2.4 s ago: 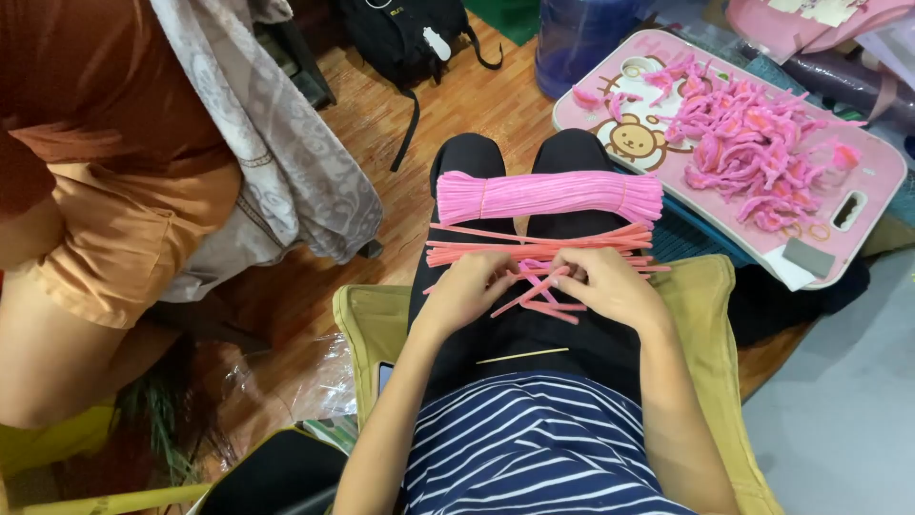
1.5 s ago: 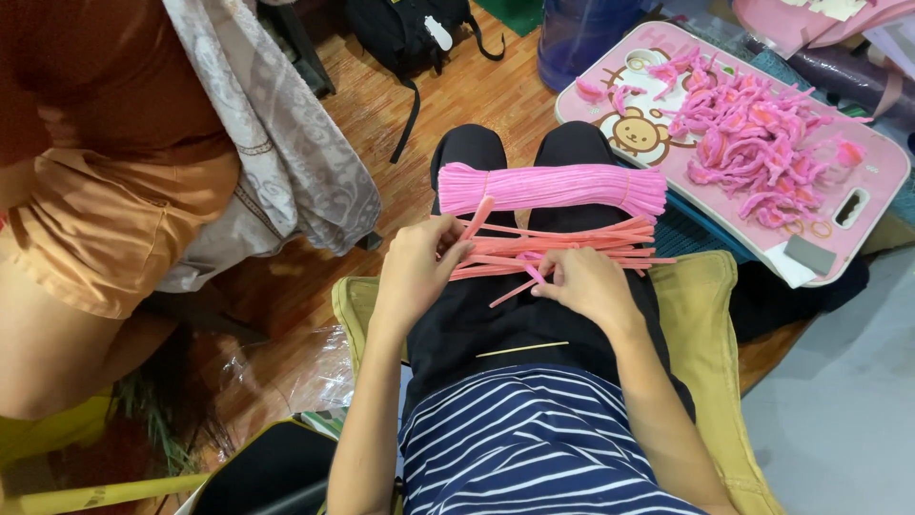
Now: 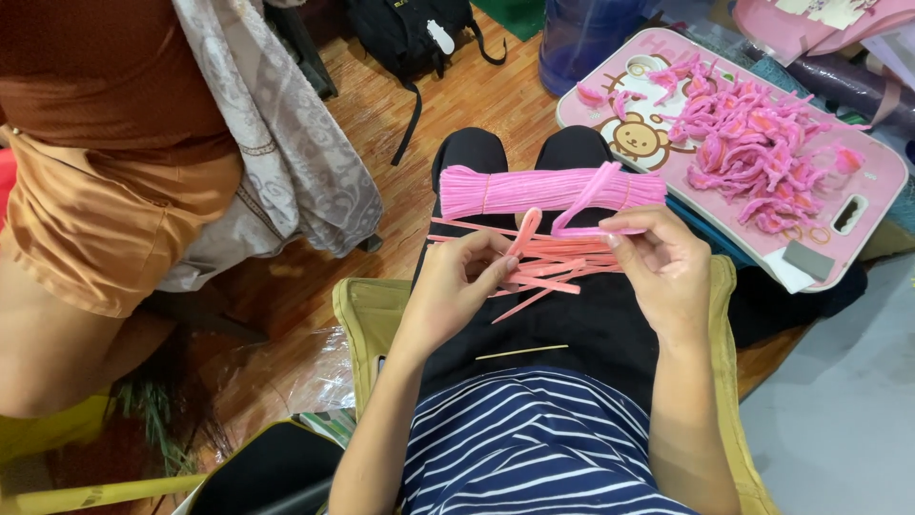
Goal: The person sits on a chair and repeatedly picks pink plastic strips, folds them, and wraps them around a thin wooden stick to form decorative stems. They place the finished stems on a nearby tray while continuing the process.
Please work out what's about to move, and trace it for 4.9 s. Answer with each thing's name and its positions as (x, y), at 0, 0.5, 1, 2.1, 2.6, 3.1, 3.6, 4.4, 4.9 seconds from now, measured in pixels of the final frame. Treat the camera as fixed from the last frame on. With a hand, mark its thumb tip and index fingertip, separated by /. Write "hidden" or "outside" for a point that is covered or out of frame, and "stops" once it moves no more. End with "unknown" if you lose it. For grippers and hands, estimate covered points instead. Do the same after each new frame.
folded orange pipe cleaners: (520, 240) (526, 252) (550, 278) (541, 271) (552, 263) (560, 267) (558, 281) (533, 273) (540, 302)
folded pink pipe cleaners: (575, 215) (583, 227) (570, 263) (576, 258) (558, 311) (560, 287) (558, 278) (521, 278) (527, 306)
left hand: (519, 260)/(524, 257) (527, 262)/(534, 248) (538, 271)/(554, 258) (519, 269)/(519, 272) (541, 272)/(552, 276) (543, 271)/(567, 267) (553, 277)/(569, 252) (517, 249)/(547, 247) (546, 267)/(553, 277)
right hand: (607, 232)/(604, 224) (610, 236)/(611, 222) (593, 246)/(596, 238) (609, 246)/(619, 245) (599, 300)/(602, 281) (587, 261)/(588, 267) (576, 257)/(576, 257) (577, 261)/(567, 232) (547, 284)/(553, 270)

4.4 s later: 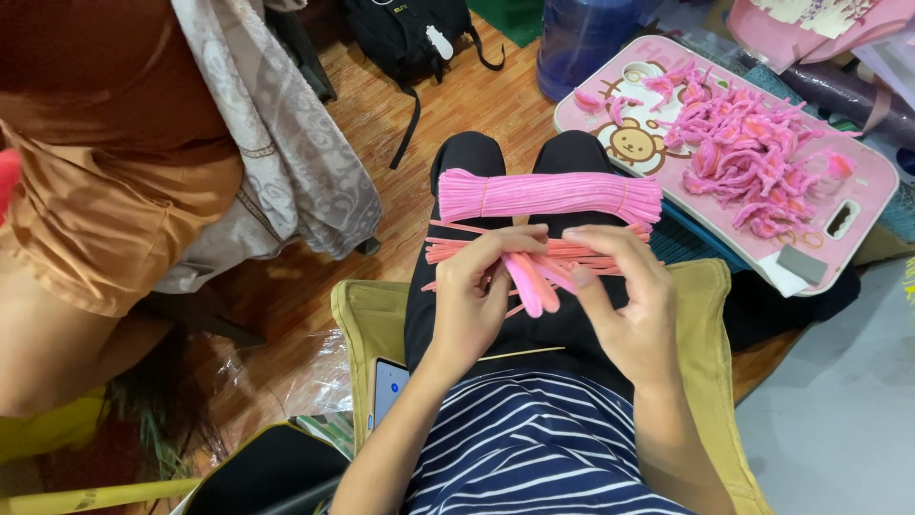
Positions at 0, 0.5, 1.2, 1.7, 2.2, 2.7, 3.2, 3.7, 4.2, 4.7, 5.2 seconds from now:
folded orange pipe cleaners: (532, 275) (539, 303) (527, 288) (524, 281) (439, 272) (437, 274) (448, 258) (536, 162) (518, 162) stops
folded pink pipe cleaners: (520, 279) (526, 307) (508, 292) (487, 288) (395, 282) (390, 286) (402, 267) (514, 168) (504, 176) stops
left hand: (516, 251)/(546, 248) (545, 268)/(552, 278) (547, 271)/(549, 250) (524, 249)/(531, 242) (441, 232)/(440, 228) (437, 239)/(438, 232) (444, 224)/(445, 215) (519, 151)/(528, 149) (497, 161)/(505, 164) stops
right hand: (575, 262)/(566, 234) (546, 285)/(551, 272) (531, 286)/(542, 275) (556, 260)/(537, 251) (615, 235)/(600, 230) (590, 248)/(580, 246) (602, 193)/(595, 173) (622, 194)/(627, 194) (620, 195)/(623, 199) (632, 193)/(631, 197) (644, 203)/(643, 201)

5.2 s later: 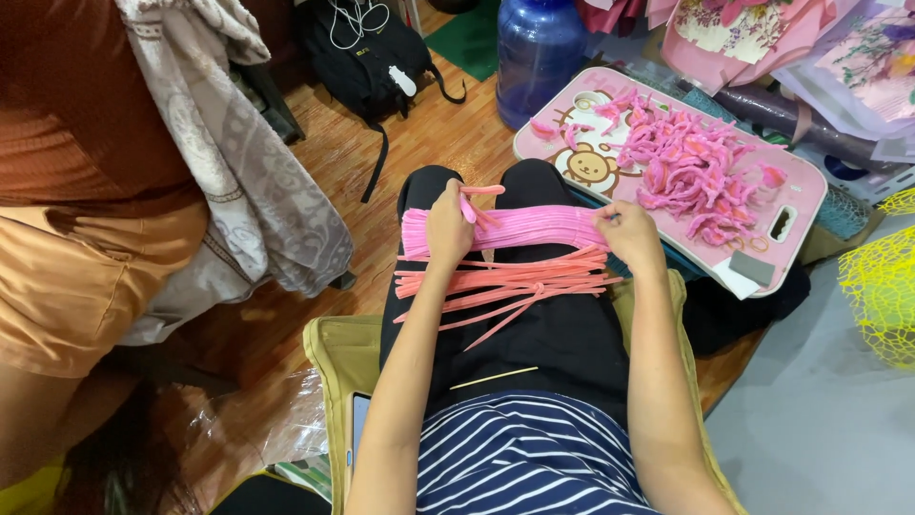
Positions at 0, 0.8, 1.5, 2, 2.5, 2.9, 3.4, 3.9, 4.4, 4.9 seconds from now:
folded orange pipe cleaners: (479, 193) (475, 191) (459, 197) (466, 183) (539, 199) (539, 199) (538, 199) (517, 207) (511, 207) (459, 181)
folded pink pipe cleaners: (467, 209) (464, 207) (451, 212) (450, 201) hidden hidden hidden (510, 223) (504, 223) (453, 202)
large bundle of pink pipe cleaners: (508, 226) (503, 223) (495, 230) (499, 227) (498, 232) (500, 230) (498, 231) (483, 242) stops
left hand: (461, 196)/(466, 197) (454, 197)/(460, 195) (439, 204)/(446, 204) (455, 186)/(470, 186) (451, 221)/(454, 217) (502, 197)/(442, 210) (488, 197)/(453, 203) (497, 221)/(495, 211) (490, 220)/(490, 212) (454, 190)/(460, 188)
right hand: (598, 221)/(597, 219) (642, 212)/(644, 204) (633, 217)/(635, 212) (652, 186)/(653, 179) (460, 212)/(461, 207) (467, 236)/(494, 231) (503, 177)/(503, 196) (635, 176)/(636, 169) (642, 161)/(659, 146) (536, 235)/(531, 228)

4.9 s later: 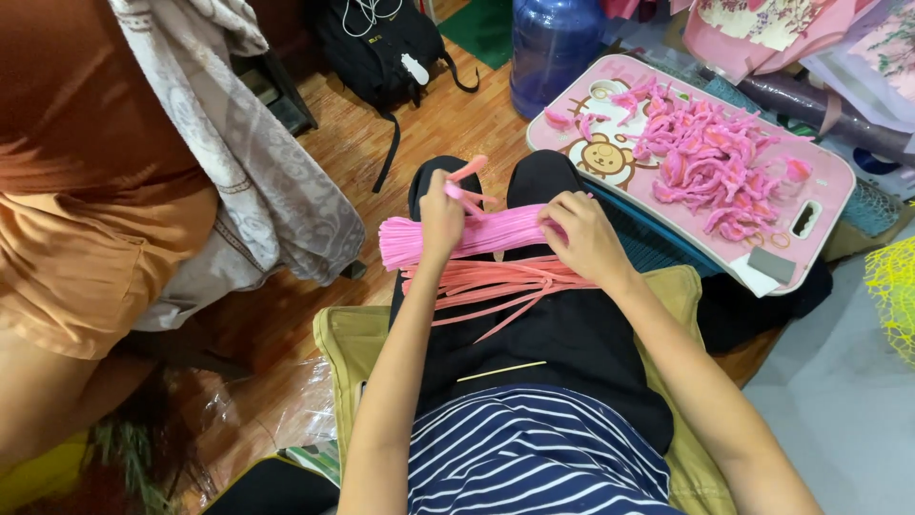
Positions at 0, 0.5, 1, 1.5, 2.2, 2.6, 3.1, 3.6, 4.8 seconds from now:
folded orange pipe cleaners: (466, 172) (471, 183) (472, 185) (451, 171) (461, 278) (462, 280) (400, 283) (428, 295) (459, 274)
folded pink pipe cleaners: (459, 193) (460, 203) (462, 206) (438, 191) (426, 312) (431, 313) (370, 313) (417, 323) (469, 284)
single long pink pipe cleaner: hidden hidden hidden (627, 213) (560, 129) (406, 237) (538, 226) (507, 265) (560, 311)
left hand: (460, 180)/(467, 178) (457, 190)/(465, 192) (455, 196)/(461, 198) (434, 168)/(445, 189) (436, 263)/(460, 269) (436, 270)/(459, 280) (361, 280)/(387, 272) (437, 281)/(410, 280) (481, 270)/(481, 273)
right hand: (544, 227)/(538, 219) (539, 241)/(544, 237) (579, 223)/(580, 221) (709, 181)/(715, 180) (524, 252)/(502, 251) (454, 339)/(443, 329) (534, 260)/(517, 256) (486, 331)/(470, 295) (509, 299)/(539, 263)

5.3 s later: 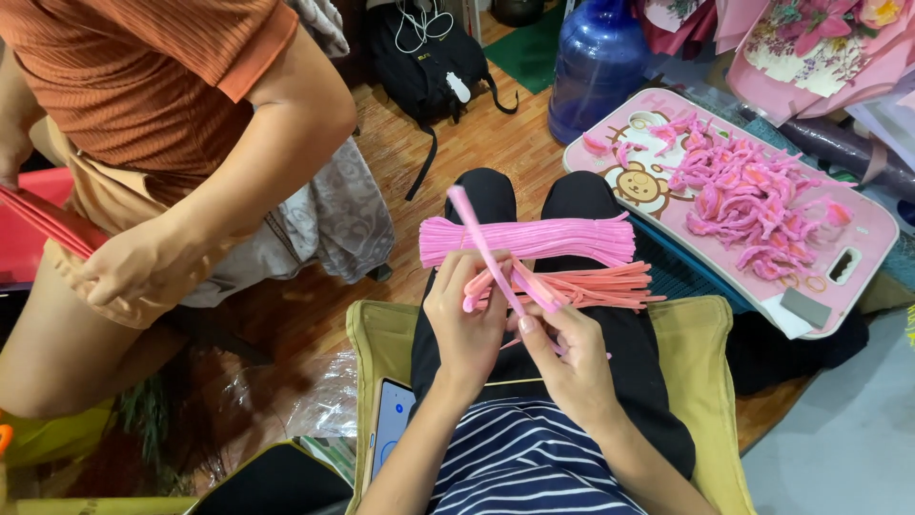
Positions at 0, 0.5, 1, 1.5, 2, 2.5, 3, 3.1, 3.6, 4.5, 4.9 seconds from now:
folded orange pipe cleaners: (503, 275) (518, 282) (515, 283) (511, 277) (526, 275) (482, 274) (366, 260) (371, 262) (416, 252) (487, 275) (505, 278)
folded pink pipe cleaners: (526, 286) (524, 292) (521, 293) (514, 288) (522, 284) (478, 290) (369, 281) (374, 282) (415, 277) (478, 295) (490, 300)
single long pink pipe cleaner: (510, 298) (534, 274) (549, 263) (535, 273) (541, 278) (518, 267) (399, 237) (406, 243) (462, 264) (524, 292) (530, 295)
left hand: (508, 265)/(508, 259) (527, 272)/(531, 269) (545, 277)/(543, 271) (536, 271)/(534, 265) (565, 313)/(542, 261) (519, 264)/(526, 261) (388, 237)/(380, 196) (391, 240)/(382, 200) (449, 240)/(455, 210) (521, 283)/(543, 266) (522, 283)/(547, 278)
right hand: (521, 319)/(508, 313) (528, 296)/(526, 295) (540, 279)/(546, 281) (530, 295)/(553, 261) (532, 288)/(541, 256) (509, 306)/(540, 251) (477, 351)/(469, 307) (464, 373)/(456, 331) (575, 271)/(562, 274) (633, 259)/(615, 234) (638, 258)/(617, 245)

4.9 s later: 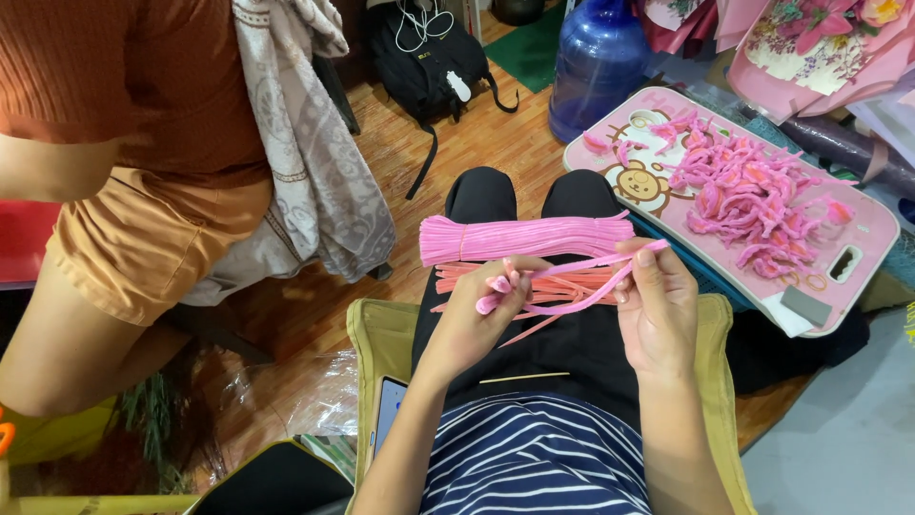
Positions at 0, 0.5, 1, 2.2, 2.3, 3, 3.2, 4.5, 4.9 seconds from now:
folded orange pipe cleaners: (506, 275) (408, 259) (421, 251) (446, 253) (439, 251) (458, 247) (473, 249) (476, 253) (513, 262)
folded pink pipe cleaners: (492, 298) (406, 287) (407, 277) (439, 264) (434, 259) (452, 260) (468, 260) (469, 260) (503, 267)
single long pink pipe cleaner: (532, 292) (489, 285) (495, 290) (531, 265) (530, 265) (538, 263) (545, 270) (561, 321) (598, 335)
left hand: (523, 280)/(548, 275) (410, 250)/(444, 287) (458, 251)/(437, 239) (462, 233)/(479, 222) (460, 234)/(477, 228) (488, 245)/(488, 234) (505, 253)/(514, 249) (512, 264)/(516, 260) (554, 273)/(552, 272)
right hand: (640, 255)/(619, 242) (581, 256)/(564, 251) (574, 260)/(556, 253) (625, 255)/(612, 245) (626, 253)/(611, 244) (646, 251)/(635, 243) (656, 249)/(644, 239) (539, 314)/(528, 271) (546, 298)/(541, 298)

